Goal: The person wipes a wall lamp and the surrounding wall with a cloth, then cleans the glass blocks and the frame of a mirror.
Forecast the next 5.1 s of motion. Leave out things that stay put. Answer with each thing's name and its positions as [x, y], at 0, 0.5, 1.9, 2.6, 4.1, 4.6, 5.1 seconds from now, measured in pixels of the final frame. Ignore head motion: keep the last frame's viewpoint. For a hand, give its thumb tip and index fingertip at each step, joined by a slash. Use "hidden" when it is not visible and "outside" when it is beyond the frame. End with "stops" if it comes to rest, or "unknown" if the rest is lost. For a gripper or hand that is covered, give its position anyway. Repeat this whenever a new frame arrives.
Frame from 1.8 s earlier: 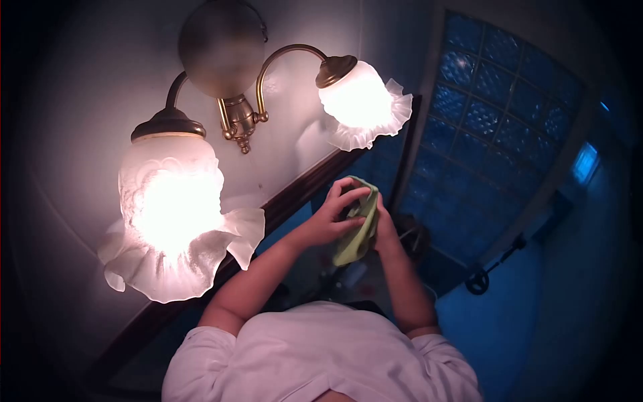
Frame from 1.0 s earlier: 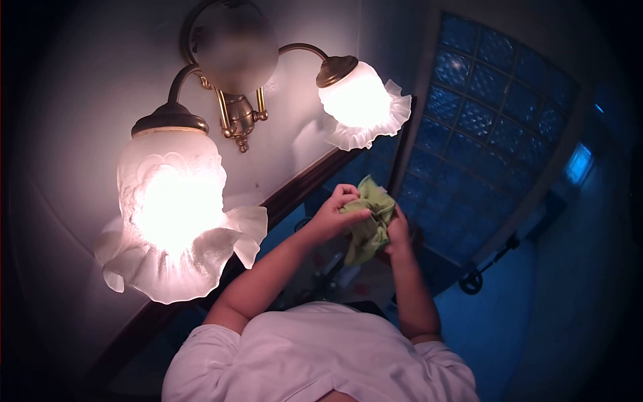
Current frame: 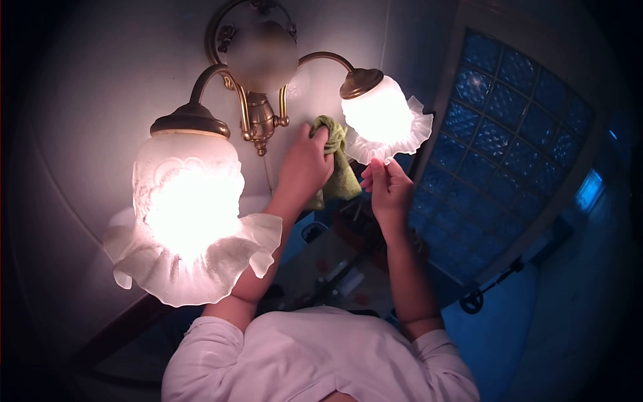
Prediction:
green cleaning cloth: [335, 161] [335, 153] [431, 165] [396, 139] [245, 101] [135, 107] [142, 152]
left hand: [328, 152]/[326, 129] [330, 158]/[331, 135] [392, 158]/[387, 139] [387, 156]/[368, 126] [254, 236]/[254, 209] [210, 284]/[173, 228] [149, 269]/[93, 205]
right hand: [374, 158]/[370, 174] [377, 164]/[369, 171] [428, 158]/[438, 137] [399, 145]/[399, 147] [247, 65]/[197, 50] [166, 95]/[105, 109] [169, 184]/[131, 170]

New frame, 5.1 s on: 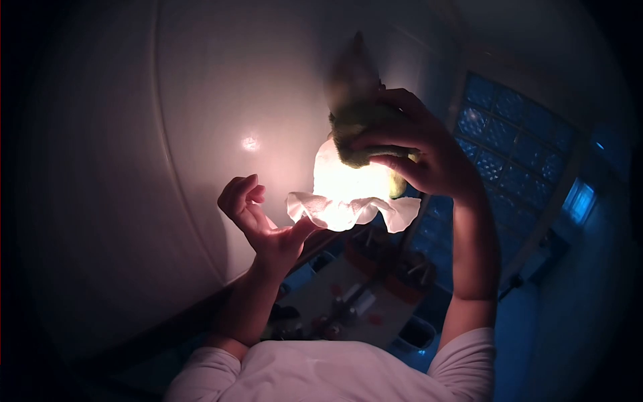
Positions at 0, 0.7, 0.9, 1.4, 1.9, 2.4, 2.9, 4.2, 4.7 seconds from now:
green cleaning cloth: [364, 139] [379, 165] [397, 172] [398, 180] [406, 206] [389, 254] [381, 273] [413, 183] [426, 208]
left hand: [325, 226]/[249, 174] [336, 231]/[252, 170] [330, 233]/[245, 164] [334, 233]/[253, 158] [333, 235]/[254, 159] [370, 292]/[368, 273] [386, 250]/[382, 246] [393, 230]/[334, 171] unknown
right hand: [373, 162]/[359, 147] [400, 190]/[375, 193] [413, 198]/[397, 198] [396, 198]/[389, 196] [407, 202]/[407, 189] [405, 246]/[410, 232] [375, 274]/[377, 255] [417, 214]/[405, 206] [445, 227]/[433, 224]

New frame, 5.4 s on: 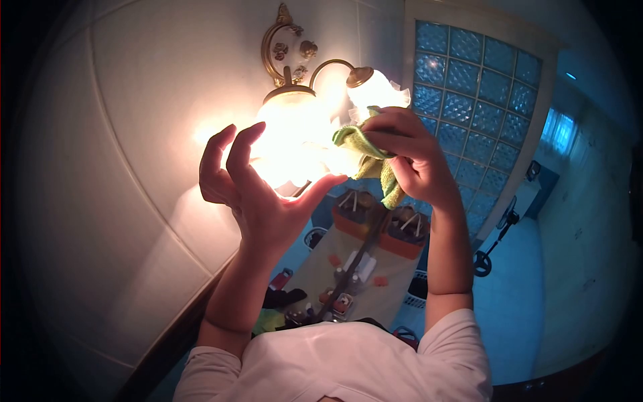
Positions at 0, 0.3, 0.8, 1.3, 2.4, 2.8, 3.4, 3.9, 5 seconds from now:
green cleaning cloth: [370, 153] [384, 171] [376, 202] [362, 111] [302, 122] [303, 128] [248, 154] [242, 163] [263, 275]
left hand: [335, 172]/[252, 125] [372, 251]/[354, 231] [371, 221]/[371, 206] [341, 180]/[256, 126] [333, 178]/[238, 112] [322, 172]/[235, 115] [270, 178]/[191, 130] [288, 220]/[192, 156] [222, 254]/[227, 255]
right hand: [386, 150]/[367, 139] [395, 162]/[393, 149] [374, 220]/[381, 191] [363, 146]/[352, 107] [295, 152]/[292, 122] [296, 150]/[299, 125] [262, 176]/[263, 164] [257, 195]/[239, 169] [295, 269]/[303, 255]

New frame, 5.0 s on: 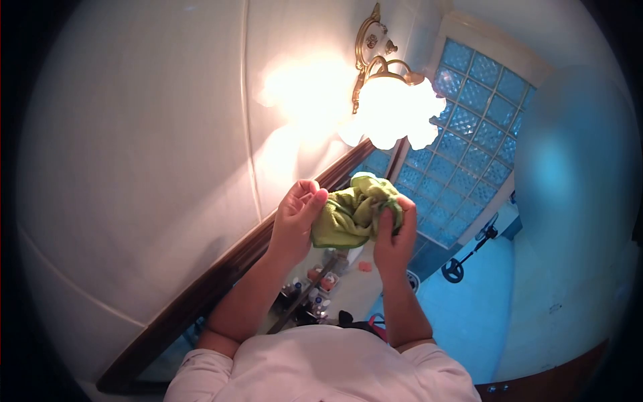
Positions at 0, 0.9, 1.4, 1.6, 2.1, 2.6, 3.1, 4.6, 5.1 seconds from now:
green cleaning cloth: [356, 211] [446, 71] [366, 81] [372, 86] [395, 87] [381, 96] [387, 96] [379, 177] [370, 147]
left hand: [321, 189]/[320, 192] [371, 150]/[314, 91] [398, 141]/[334, 68] [397, 140]/[327, 67] [399, 145]/[327, 68] [397, 141]/[331, 66] [396, 142]/[334, 67] [361, 183]/[358, 143] [352, 158]/[350, 136]
right hand: [385, 207]/[389, 198] [445, 93]/[438, 64] [387, 103]/[379, 103] [402, 110]/[391, 111] [430, 111]/[409, 107] [407, 123]/[409, 122] [410, 124]/[408, 116] [385, 189]/[376, 175] [373, 161]/[369, 132]

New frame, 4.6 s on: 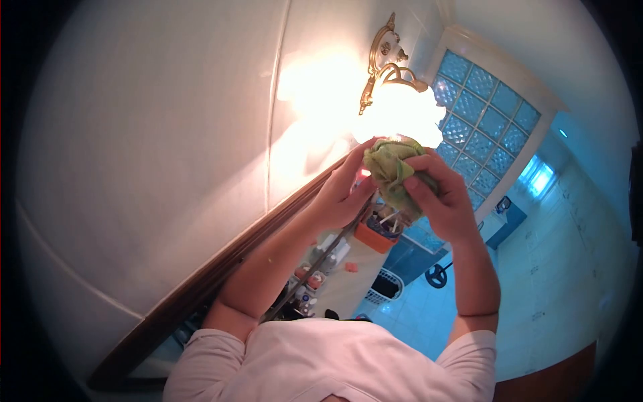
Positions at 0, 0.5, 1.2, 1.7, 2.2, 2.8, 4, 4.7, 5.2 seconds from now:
green cleaning cloth: [398, 173] [394, 145] [385, 99] [342, 118] [319, 139] [367, 112] [339, 166] [398, 232] [412, 231]
left hand: [379, 178]/[378, 141] [374, 154]/[373, 134] [387, 130]/[352, 64] [316, 127]/[335, 108] [317, 140]/[320, 109] [363, 123]/[373, 113] [341, 165]/[344, 154] [386, 217]/[385, 217] [393, 209]/[397, 211]
right hand: [406, 183]/[398, 171] [399, 158]/[399, 132] [387, 110]/[379, 87] [347, 127]/[352, 104] [357, 154]/[382, 114] [390, 133]/[389, 120] [390, 139]/[394, 115] [416, 224]/[420, 224] [434, 229]/[437, 232]

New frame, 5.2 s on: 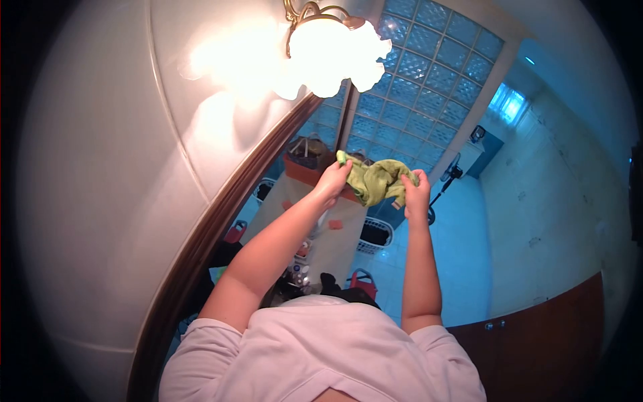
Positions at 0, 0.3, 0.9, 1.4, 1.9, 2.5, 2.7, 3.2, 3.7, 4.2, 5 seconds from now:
green cleaning cloth: [378, 181] [390, 167] [326, 155] [319, 148] [290, 124] [285, 122] [305, 130] [347, 110] [335, 105] [338, 101] [296, 121]
left hand: [351, 160]/[356, 162] [375, 155]/[396, 158] [320, 147]/[323, 143] [267, 108]/[254, 85] [280, 89]/[270, 69] [285, 92]/[266, 68] [290, 92]/[266, 68] [289, 91]/[261, 66] [290, 91]/[260, 66] [276, 91]/[253, 74] [278, 92]/[253, 74]
right hand: [402, 174]/[407, 176] [383, 180]/[393, 167] [335, 148]/[339, 135] [317, 142]/[329, 131] [287, 127]/[306, 108] [274, 128]/[281, 103] [299, 143]/[310, 117] [321, 125]/[350, 86] [322, 122]/[329, 94] [329, 120]/[337, 91] [290, 135]/[302, 98]

